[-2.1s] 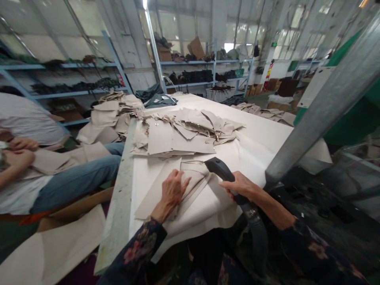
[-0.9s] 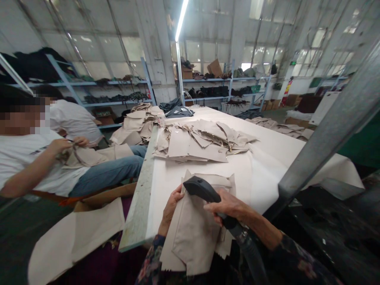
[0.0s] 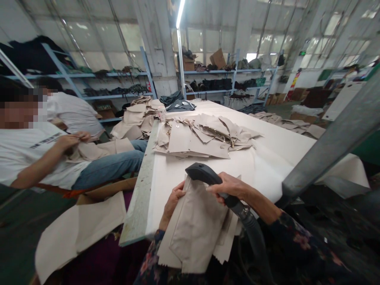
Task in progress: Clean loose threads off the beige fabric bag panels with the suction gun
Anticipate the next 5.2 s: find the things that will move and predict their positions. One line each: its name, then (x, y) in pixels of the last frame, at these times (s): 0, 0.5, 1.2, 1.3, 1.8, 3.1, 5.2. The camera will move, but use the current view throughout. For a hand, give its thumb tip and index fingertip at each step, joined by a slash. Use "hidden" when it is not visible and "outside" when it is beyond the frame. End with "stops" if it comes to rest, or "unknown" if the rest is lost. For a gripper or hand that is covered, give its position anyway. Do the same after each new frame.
black suction gun with grey hose: (214, 180) (225, 180) (268, 208) (267, 211) (234, 198) (235, 202) (194, 209)
beige fabric bag panel: (196, 226) (193, 222) (186, 185) (181, 186) (175, 186) (178, 187) (182, 178)
left hand: (188, 193)/(193, 178) (183, 190)/(189, 177) (215, 199)/(218, 197) (213, 196)/(217, 192) (197, 185)/(197, 180) (203, 209)/(203, 196) (212, 212)/(206, 209)
right hand: (208, 190)/(215, 193) (214, 189)/(222, 195) (261, 225)/(267, 231) (259, 227)/(267, 234) (229, 210)/(233, 213) (231, 218)/(238, 224) (203, 180)/(211, 189)

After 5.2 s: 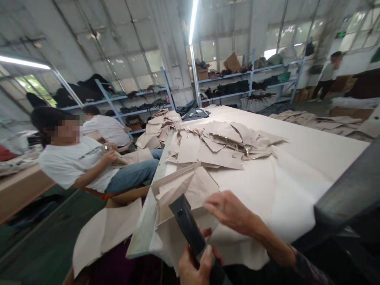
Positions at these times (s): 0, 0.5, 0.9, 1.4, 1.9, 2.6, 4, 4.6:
black suction gun with grey hose: (192, 231) (196, 203) (190, 198) (200, 211) (195, 206) (190, 210) hidden (174, 203)
beige fabric bag panel: (181, 194) (180, 203) (182, 207) (184, 212) (180, 215) (175, 222) (166, 188) (159, 195)
left hand: (210, 239)/(206, 232) (209, 207)/(207, 206) (199, 196)/(197, 196) (213, 219)/(212, 218) (204, 206)/(202, 205) (202, 212)/(200, 212) unknown
right hand: (203, 198)/(212, 209) (199, 178)/(195, 173) unknown

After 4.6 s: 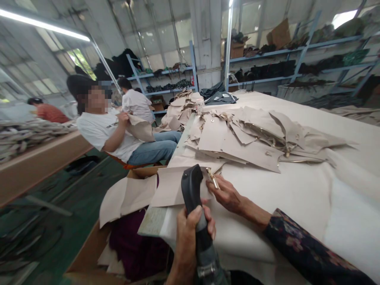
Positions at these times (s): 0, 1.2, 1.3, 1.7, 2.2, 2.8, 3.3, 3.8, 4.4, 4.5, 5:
black suction gun with grey hose: (193, 199) (193, 195) (193, 195) (187, 201) (196, 189) (196, 190) (190, 194) (185, 198) (192, 202) (192, 202) (189, 191)
beige fabric bag panel: (177, 186) (183, 180) (185, 179) (185, 176) (183, 178) (180, 176) (159, 185) (137, 194) stops
beige fabric bag panel: (217, 138) (217, 138) (217, 138) (217, 138) (217, 138) (217, 138) (217, 138) (217, 137) (224, 183) (220, 190) (225, 195)
left hand: (203, 205)/(206, 204) (199, 199)/(202, 201) (197, 200)/(201, 202) (190, 209)/(198, 209) (196, 198)/(202, 197) (198, 198)/(204, 199) unknown
right hand: (212, 188)/(205, 190) (218, 181)/(218, 181) (218, 179)/(220, 178) (219, 180)/(219, 179) stops

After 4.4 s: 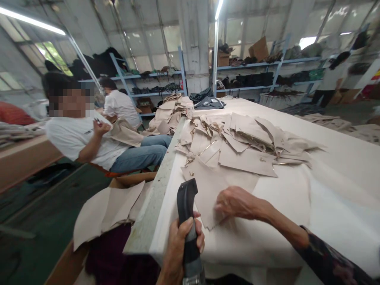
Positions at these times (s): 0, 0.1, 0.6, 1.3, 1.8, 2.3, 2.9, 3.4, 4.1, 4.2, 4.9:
black suction gun with grey hose: (186, 212) (185, 212) (182, 199) (183, 204) (175, 216) (179, 209) (183, 204) (179, 213) (173, 207) (158, 212) (142, 235)
beige fabric bag panel: (217, 188) (213, 196) (217, 201) (218, 202) (213, 229) (209, 223) (216, 229) (217, 227) (214, 225) (210, 222) (196, 191)
left hand: (194, 215)/(197, 215) (194, 212)/(197, 213) (188, 199)/(191, 201) (190, 205)/(192, 206) (184, 217)/(186, 217) (188, 209)/(190, 211) (194, 211)/(195, 207) (189, 220)/(191, 215) (183, 214)/(184, 210) (170, 217)/(172, 211) (156, 239)/(162, 230)
right hand: (216, 200)/(220, 204) (210, 184)/(213, 184) (205, 183)/(206, 188) (203, 185)/(206, 190) (194, 194)/(195, 197) (194, 179)/(196, 176) (202, 190)/(201, 188) (199, 191)/(198, 190) (199, 191)/(200, 190) (201, 185)/(203, 185) (213, 163)/(213, 166)

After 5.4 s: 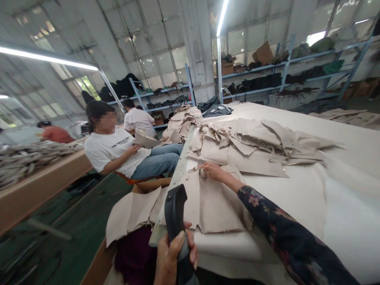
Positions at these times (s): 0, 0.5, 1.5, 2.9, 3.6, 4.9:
black suction gun with grey hose: (175, 221) (181, 224) (187, 236) (165, 280) outside outside
beige fabric bag panel: (211, 202) (218, 213) (216, 249) (206, 244) (190, 237) (222, 215)
left hand: (188, 229)/(190, 225) (193, 237)/(197, 231) (199, 251)/(205, 240) outside outside outside
right hand: (208, 171)/(201, 169) (205, 165)/(205, 168) (219, 195)/(228, 201) (235, 264)/(225, 260) (240, 240)/(238, 231) (233, 275)/(222, 260)

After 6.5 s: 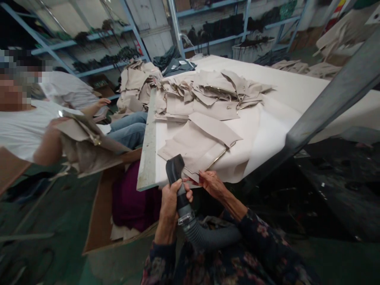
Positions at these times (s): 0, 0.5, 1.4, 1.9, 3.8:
black suction gun with grey hose: (176, 177) (188, 170) (208, 166) (201, 171) hidden
beige fabric bag panel: (199, 144) (200, 145) (181, 157) (173, 165) (114, 192)
left hand: (184, 179)/(186, 180) (198, 174)/(200, 175) (215, 168)/(216, 170) (209, 177)/(211, 177) unknown
right hand: (200, 170)/(197, 180) (225, 144)/(223, 147) (220, 142)/(225, 151) (214, 144)/(219, 154) (172, 115)/(172, 120)

